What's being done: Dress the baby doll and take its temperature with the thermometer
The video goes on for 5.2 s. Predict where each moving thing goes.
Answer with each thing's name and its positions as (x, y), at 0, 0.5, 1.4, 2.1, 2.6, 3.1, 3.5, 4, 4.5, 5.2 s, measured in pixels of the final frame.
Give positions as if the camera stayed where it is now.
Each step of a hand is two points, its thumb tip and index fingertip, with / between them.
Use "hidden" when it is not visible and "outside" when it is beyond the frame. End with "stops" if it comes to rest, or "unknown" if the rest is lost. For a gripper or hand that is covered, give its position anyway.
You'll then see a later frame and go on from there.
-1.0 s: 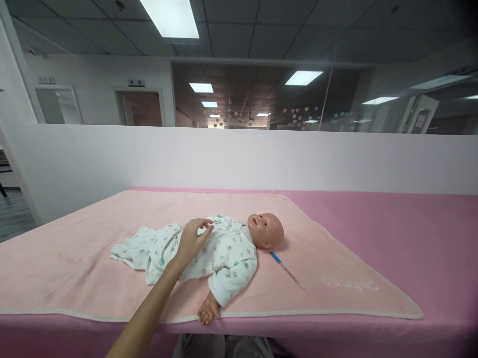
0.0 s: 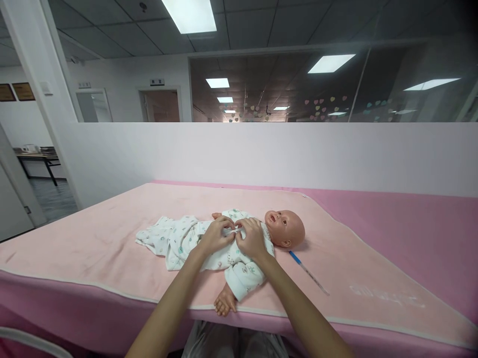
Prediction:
thermometer with blue end: (307, 271) (307, 271) (307, 271) (307, 271) (307, 271) (307, 271) (307, 271) (307, 271) (307, 270) (253, 224)
left hand: (233, 233)/(236, 232) (232, 235)/(236, 232) (237, 234)/(238, 231) (219, 237)/(222, 234) (217, 238)/(220, 238) (219, 238)/(221, 235) (219, 237)/(221, 237) (219, 236)/(223, 235) (223, 212)/(223, 212) (235, 221)/(234, 219)
right hand: (242, 233)/(236, 229) (242, 232)/(235, 230) (243, 229)/(238, 229) (229, 233)/(228, 234) (229, 233)/(228, 234) (229, 231)/(228, 233) (229, 231)/(228, 233) (229, 232)/(227, 233) (322, 283)/(319, 282) (269, 218)/(265, 222)

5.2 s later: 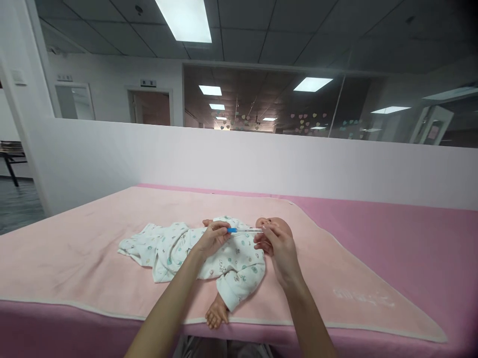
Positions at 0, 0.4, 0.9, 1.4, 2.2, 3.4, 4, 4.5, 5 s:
thermometer with blue end: (246, 231) (224, 219) (255, 183) (255, 208) (297, 276) stops
left hand: (227, 228)/(226, 226) (215, 216)/(214, 216) (212, 213)/(215, 214) (216, 216)/(217, 215) (244, 233)/(247, 229) (241, 238)/(248, 236) (244, 234)/(247, 233) (241, 233)/(245, 233) (243, 232)/(247, 229)
right hand: (261, 225)/(257, 229) (232, 208)/(223, 218) (237, 169)/(245, 192) (250, 196)/(254, 211) (295, 275)/(292, 280) (252, 238)/(242, 235) (249, 237)/(241, 230) (247, 234)/(241, 230) (248, 233)/(242, 230)

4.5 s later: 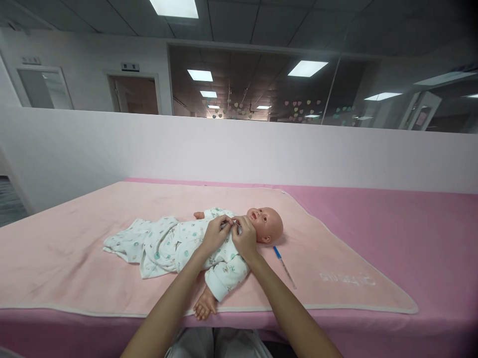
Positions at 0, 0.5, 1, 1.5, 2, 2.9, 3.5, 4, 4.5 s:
left hand: (232, 224)/(236, 224) (234, 223)/(238, 220) (226, 218)/(228, 223) (218, 231)/(220, 229) (219, 228)/(221, 229) (200, 217)/(202, 232) (197, 237)/(201, 236) (202, 236)/(201, 236) (201, 235)/(201, 235)

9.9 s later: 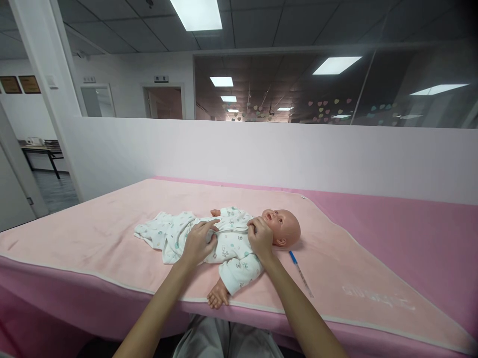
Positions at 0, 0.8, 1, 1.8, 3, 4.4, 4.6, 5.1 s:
thermometer with blue end: (300, 271) (300, 271) (300, 271) (300, 271) (252, 218) hidden hidden hidden
left hand: (212, 235)/(220, 223) (213, 232)/(218, 221) (212, 231)/(218, 223) (254, 228)/(257, 226) (237, 206)/(235, 220) (230, 214)/(222, 215) stops
right hand: (254, 226)/(248, 227) (254, 225)/(248, 228) (254, 226)/(247, 227) (273, 229)/(265, 227) (261, 215)/(257, 218) (252, 220)/(245, 223) (266, 219)/(260, 222) (292, 212)/(290, 217)

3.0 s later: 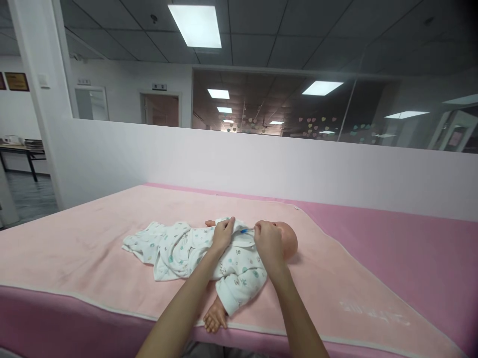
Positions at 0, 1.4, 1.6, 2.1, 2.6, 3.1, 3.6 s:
left hand: (234, 217)/(231, 232) (226, 225)/(217, 226) stops
right hand: (259, 226)/(254, 229) (249, 232)/(242, 235) (262, 231)/(257, 234) (288, 224)/(286, 229) (286, 227)/(278, 228) unknown

